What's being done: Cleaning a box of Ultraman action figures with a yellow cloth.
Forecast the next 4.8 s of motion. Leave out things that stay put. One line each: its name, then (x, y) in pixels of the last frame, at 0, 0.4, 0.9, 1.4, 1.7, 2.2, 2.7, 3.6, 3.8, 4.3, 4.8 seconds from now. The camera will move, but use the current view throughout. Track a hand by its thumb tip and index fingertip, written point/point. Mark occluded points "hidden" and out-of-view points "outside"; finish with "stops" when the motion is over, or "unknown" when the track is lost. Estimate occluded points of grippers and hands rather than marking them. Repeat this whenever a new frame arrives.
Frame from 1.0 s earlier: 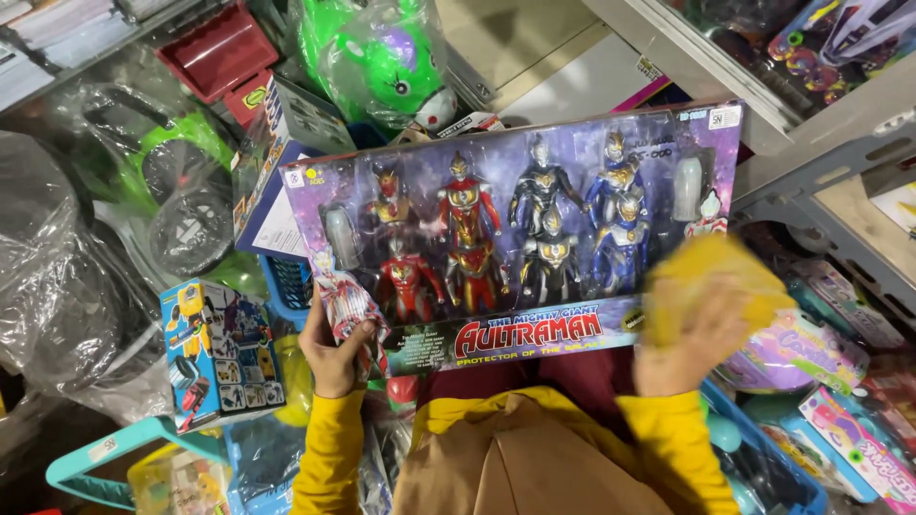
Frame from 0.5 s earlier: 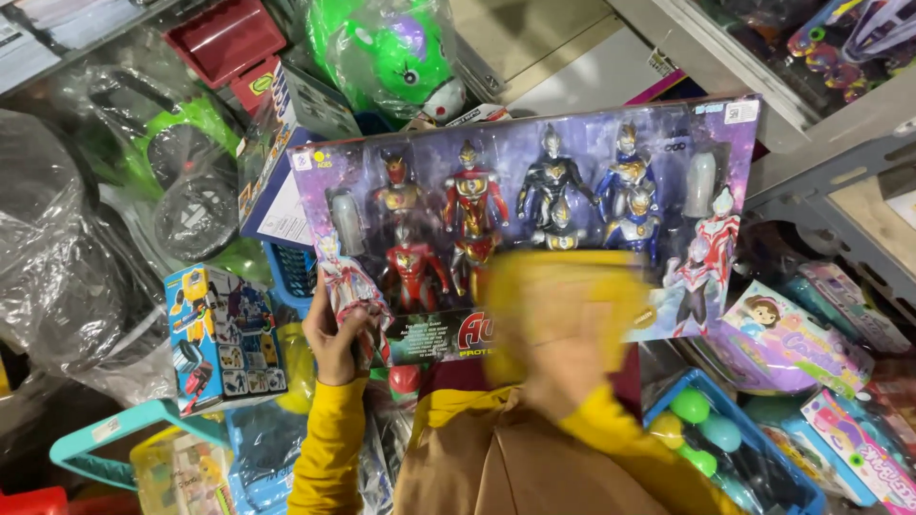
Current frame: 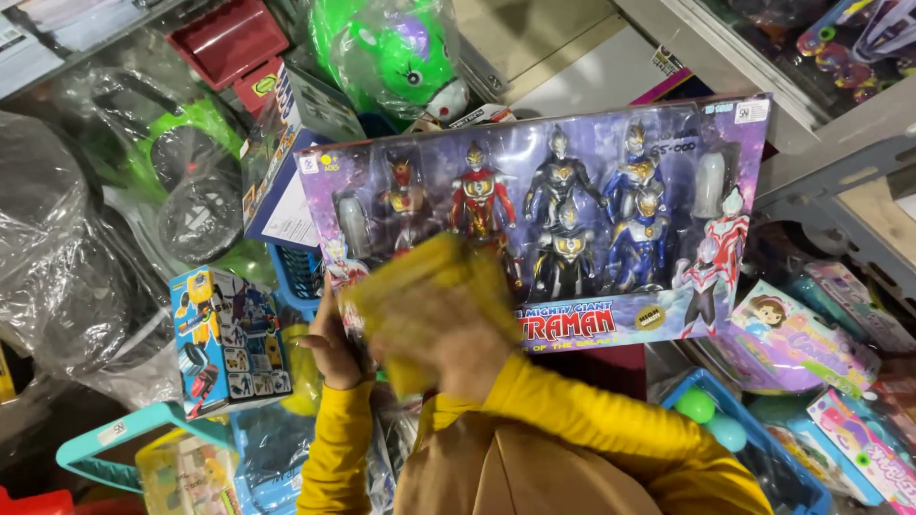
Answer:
Ultraman action figure box: (532, 229) (532, 234) (532, 229) (528, 228) (525, 228) (519, 230) (430, 202) (401, 166) (375, 153) (381, 112) (452, 32)
yellow cloth: (434, 308) (486, 250) (470, 121) (599, 224) (727, 238) (753, 299) (705, 201) (677, 124) stops
left hand: (303, 335)/(333, 270) (330, 324)/(333, 270) (327, 327)/(337, 268) (371, 308)/(336, 266) (372, 309)/(335, 269) (366, 311)/(331, 269) (300, 326)/(282, 294) (285, 304)/(267, 278) (276, 295)/(265, 276) (301, 223)/(277, 187) (389, 99)/(358, 55)
right hand: (434, 361)/(381, 332) (479, 319)/(420, 280) (412, 228)/(366, 176) (566, 263)/(544, 211) (648, 285)/(644, 221) (741, 297)/(745, 271) (712, 200)/(699, 189) (626, 154)/(637, 112) (610, 122)/(604, 105) (565, 87)/(537, 102) (602, 45)/(590, 50)

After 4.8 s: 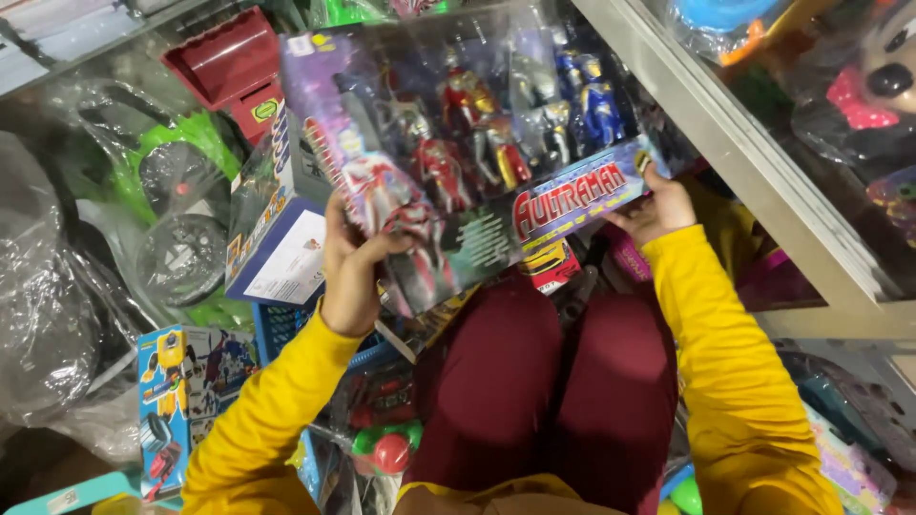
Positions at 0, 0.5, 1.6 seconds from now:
Ultraman action figure box: (479, 143) (523, 61) (543, 34)
left hand: (396, 245)/(363, 181) (488, 101)/(447, 47) (522, 65)/(495, 9)
right hand: (649, 163)/(633, 159) (644, 99)/(633, 99) (592, 33)/(582, 52)

